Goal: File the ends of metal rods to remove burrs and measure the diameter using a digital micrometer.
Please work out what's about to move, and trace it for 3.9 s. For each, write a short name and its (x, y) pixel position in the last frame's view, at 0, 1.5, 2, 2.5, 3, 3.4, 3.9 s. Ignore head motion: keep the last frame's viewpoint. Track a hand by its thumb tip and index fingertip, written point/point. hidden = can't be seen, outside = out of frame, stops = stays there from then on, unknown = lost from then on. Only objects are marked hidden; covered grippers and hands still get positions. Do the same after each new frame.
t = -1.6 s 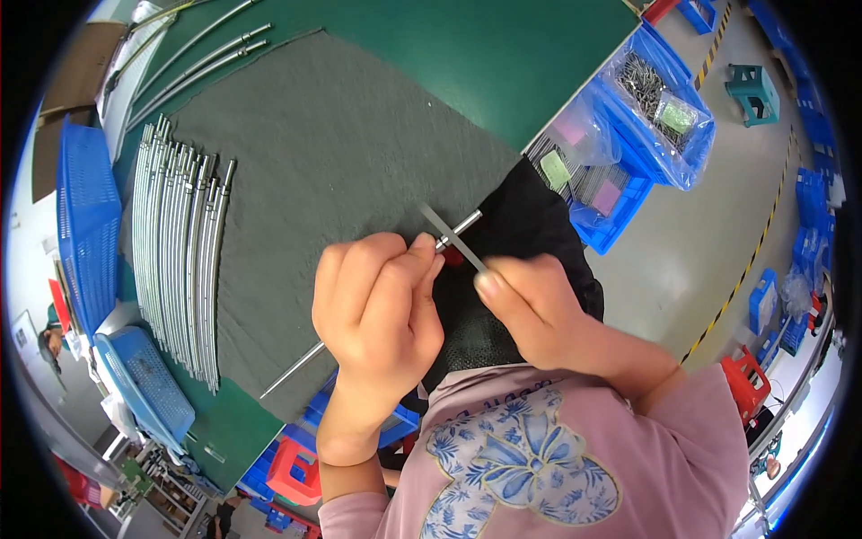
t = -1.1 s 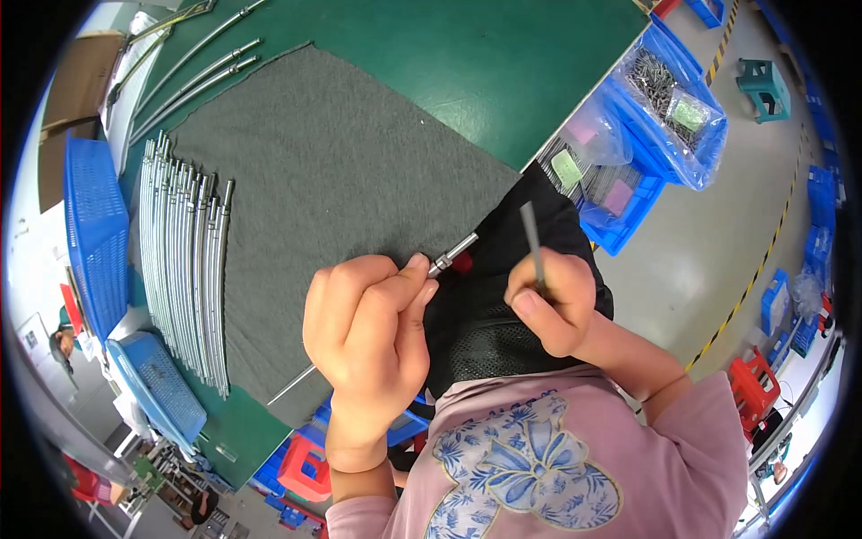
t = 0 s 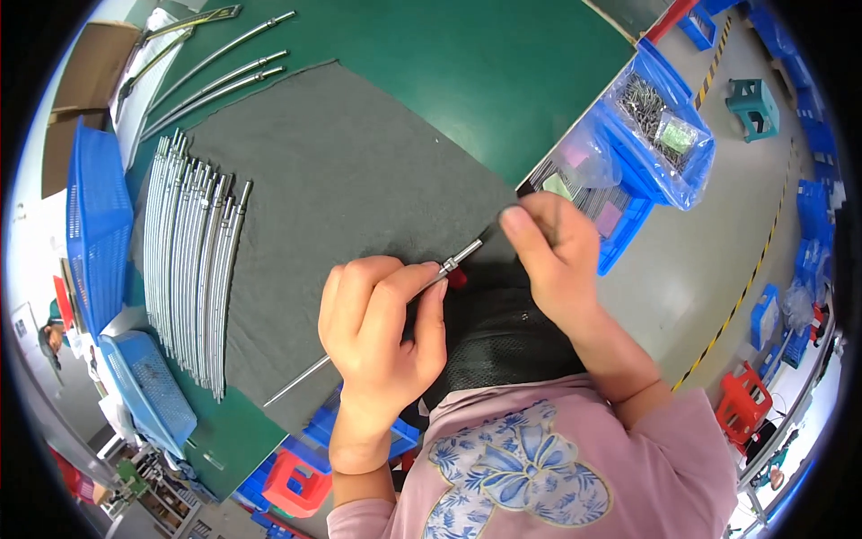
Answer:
flat needle file: (493, 229) (489, 266) (474, 268) (453, 237) (486, 272) (469, 251) (473, 262)
left hand: (429, 281)/(429, 273) (438, 272)/(433, 266) stops
right hand: (510, 216)/(512, 220) (504, 300)/(490, 312) (496, 294)/(486, 312) (482, 288)/(487, 301) (487, 298)/(496, 301) (486, 300)/(490, 297) (486, 303)/(497, 305)

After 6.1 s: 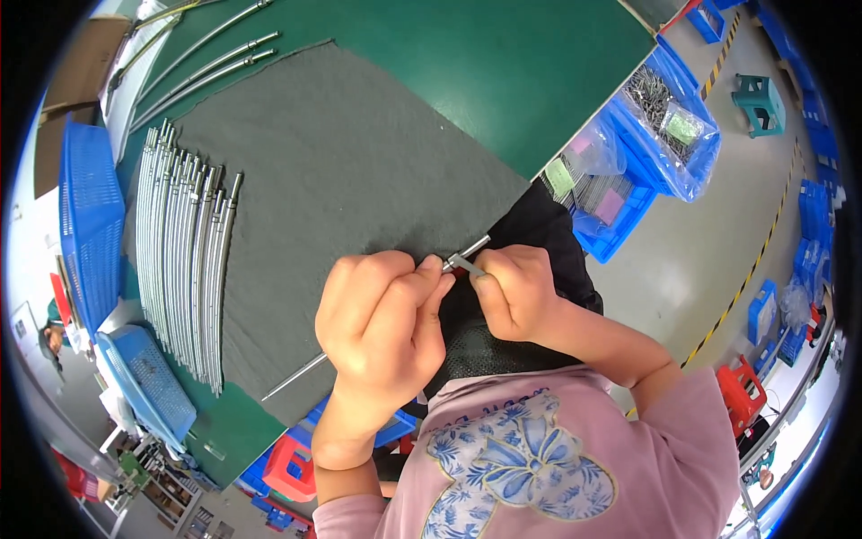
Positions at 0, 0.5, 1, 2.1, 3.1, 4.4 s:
flat needle file: (470, 268) (466, 264) (467, 264) (441, 238) (505, 291) (436, 233)
right hand: (461, 280)/(476, 276) (458, 277)/(466, 276) (461, 274)/(468, 277) (466, 285)/(486, 306) (516, 311)/(515, 328) (466, 287)/(473, 296)

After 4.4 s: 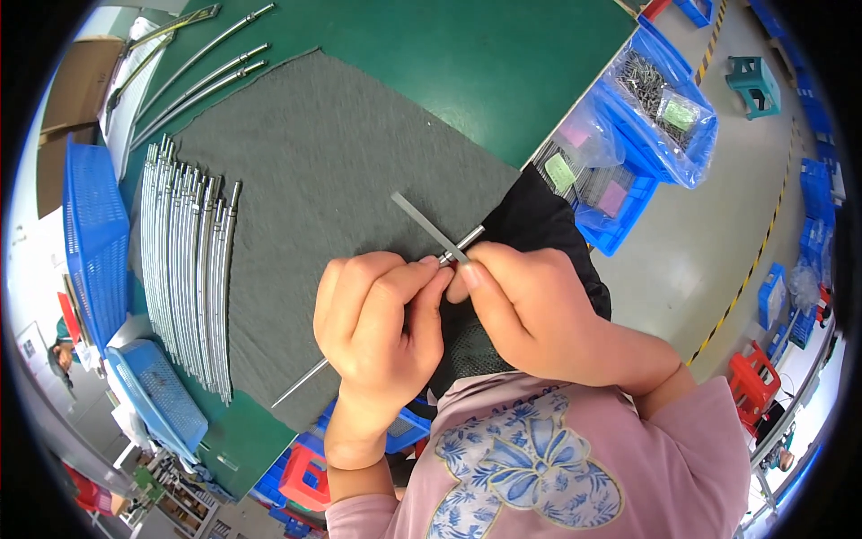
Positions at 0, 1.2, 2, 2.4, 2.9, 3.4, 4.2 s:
long steel rod with collar: (322, 364) (330, 353) (334, 360) (289, 385) (204, 370) (203, 343) (181, 417)
flat needle file: (435, 233) (606, 170) (313, 184) stops
left hand: (435, 268)/(429, 267) (435, 252)/(429, 249) (495, 375)/(475, 367) (341, 382)/(335, 321) (187, 341)/(206, 319) (199, 294)/(217, 265) (216, 401)/(222, 369)
right hand: (468, 284)/(476, 293) (540, 174)/(560, 158) (432, 293)/(482, 283) (364, 332)/(430, 311) outside outside outside

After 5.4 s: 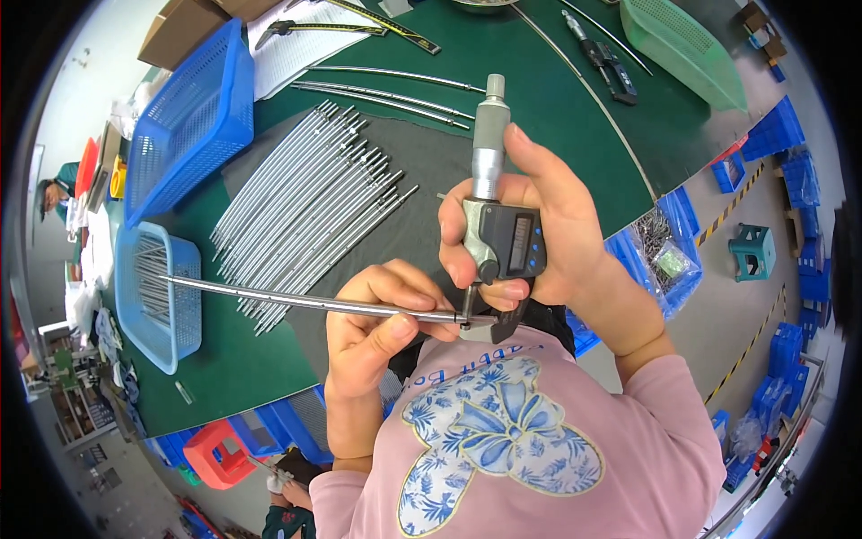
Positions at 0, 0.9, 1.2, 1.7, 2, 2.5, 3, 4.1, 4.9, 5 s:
long steel rod with collar: (330, 305) (332, 309) (333, 310) (336, 308) (340, 304) (342, 296) (342, 295) (349, 295) stops
digital micrometer: (496, 226) (500, 232) (501, 233) (502, 234) (502, 232) (492, 230) (494, 232) (490, 238) stops
right hand: (518, 122)/(447, 229) (521, 133)/(445, 236) (525, 130)/(444, 239) (529, 133)/(441, 234) (528, 131)/(445, 235) (516, 134)/(438, 238) (519, 143)/(443, 234) (521, 147)/(439, 239) (521, 154)/(443, 247) (522, 155)/(444, 248)

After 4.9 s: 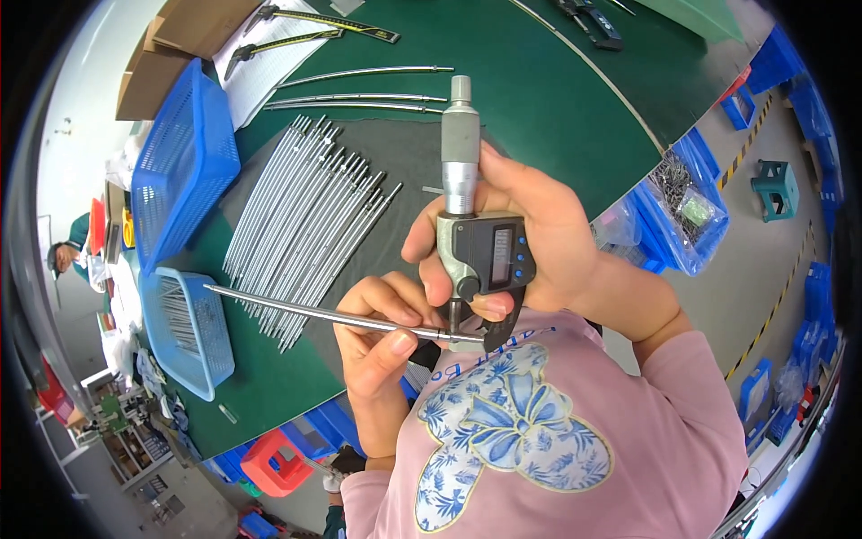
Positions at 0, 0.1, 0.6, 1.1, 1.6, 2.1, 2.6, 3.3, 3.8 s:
long steel rod with collar: (339, 318) (339, 320) (337, 314) (348, 256) (319, 274) (310, 297) (320, 311) (324, 308) (328, 304)
digital micrometer: (475, 233) (475, 235) (462, 226) (432, 77) (462, 109) (449, 230) (454, 215) (452, 221) (454, 226)
left hand: (403, 340)/(406, 313) (404, 344)/(407, 315) (391, 334)/(399, 314) (357, 399)/(371, 388) (237, 354)/(302, 280) (346, 291)/(352, 272) (367, 314)/(374, 296) (374, 313)/(381, 295) (377, 313)/(383, 296)
right hand: (483, 135)/(416, 254) (486, 136)/(417, 253) (477, 126)/(407, 244) (397, 92)/(389, 76) (425, 138)/(423, 110) (454, 216)/(425, 213) (477, 97)/(405, 216) (474, 104)/(404, 227) (470, 106)/(407, 233)

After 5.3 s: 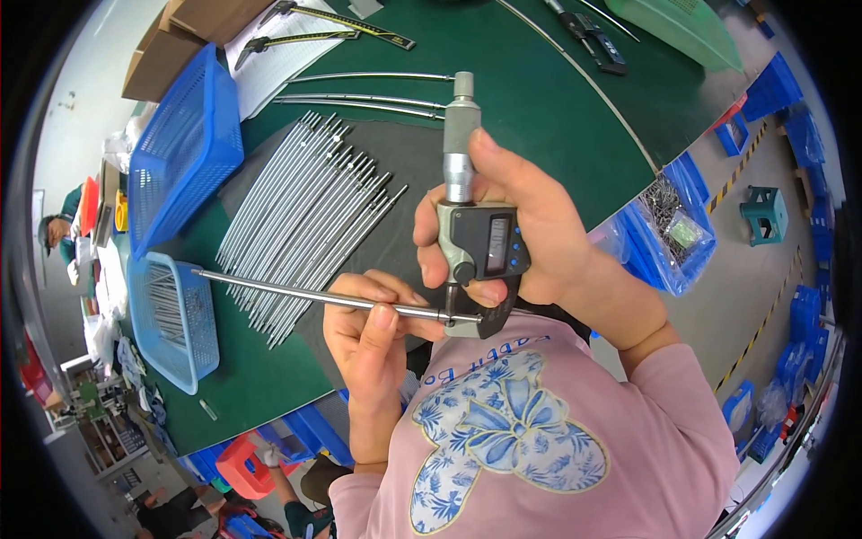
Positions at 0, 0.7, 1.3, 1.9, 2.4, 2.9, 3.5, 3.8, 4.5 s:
long steel rod with collar: (334, 299) (330, 302) (363, 335) (437, 323) (406, 329) (408, 322) (409, 323) (409, 323) (416, 316)
flat needle file: (417, 200) (417, 200) (417, 200) (417, 200) (481, 208) (529, 238) (514, 264) (510, 263) (519, 258)
digital micrometer: (471, 224) (530, 133) (542, 93) (547, 109) stops
left hand: (380, 308)/(384, 291) (373, 302)/(379, 291) (413, 321)/(406, 307) (482, 355)/(484, 346) (483, 291)/(487, 276) (486, 283)/(488, 274) (493, 283)/(492, 274) stops
right hand: (483, 123)/(422, 235) (521, 85)/(500, 116) (533, 97)/(546, 83) (520, 279)/(524, 284) (516, 210)/(526, 210) (565, 257)/(573, 254) (535, 298)/(531, 293) (523, 300)/(527, 297) (515, 297)/(525, 296)

